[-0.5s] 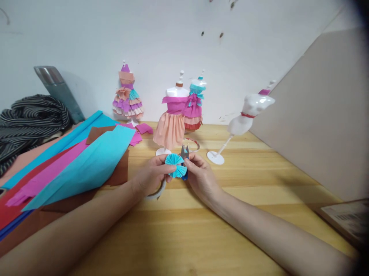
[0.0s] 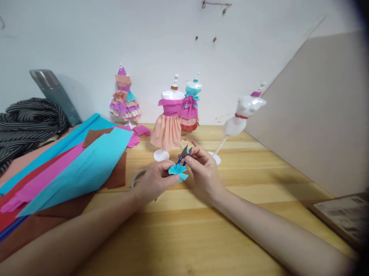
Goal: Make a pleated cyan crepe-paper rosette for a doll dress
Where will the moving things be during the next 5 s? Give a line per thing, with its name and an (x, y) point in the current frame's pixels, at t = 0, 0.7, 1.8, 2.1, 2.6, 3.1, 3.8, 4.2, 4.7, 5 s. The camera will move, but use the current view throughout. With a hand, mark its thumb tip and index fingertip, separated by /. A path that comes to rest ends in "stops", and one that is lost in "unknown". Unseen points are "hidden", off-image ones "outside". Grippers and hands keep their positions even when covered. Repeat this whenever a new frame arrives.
pleated cyan paper rosette: (179, 172) (176, 169) (180, 172) (177, 168) (179, 171) (178, 170) (171, 159) stops
blue-handled thread snips: (183, 156) (180, 158) (183, 153) (192, 148) (198, 149) (201, 149) (181, 160) (180, 161) stops
left hand: (181, 177)/(179, 180) (178, 173)/(178, 178) (183, 176)/(182, 177) (181, 173)/(178, 174) (182, 176)/(182, 175) (179, 175)/(175, 177) (173, 162)/(172, 162) stops
right hand: (185, 157)/(190, 157) (202, 142)/(201, 151) (186, 160)/(169, 162) (195, 148)/(186, 148) (191, 153)/(186, 156) (187, 153)/(194, 161) (184, 162)/(180, 172) (182, 164)/(179, 173) stops

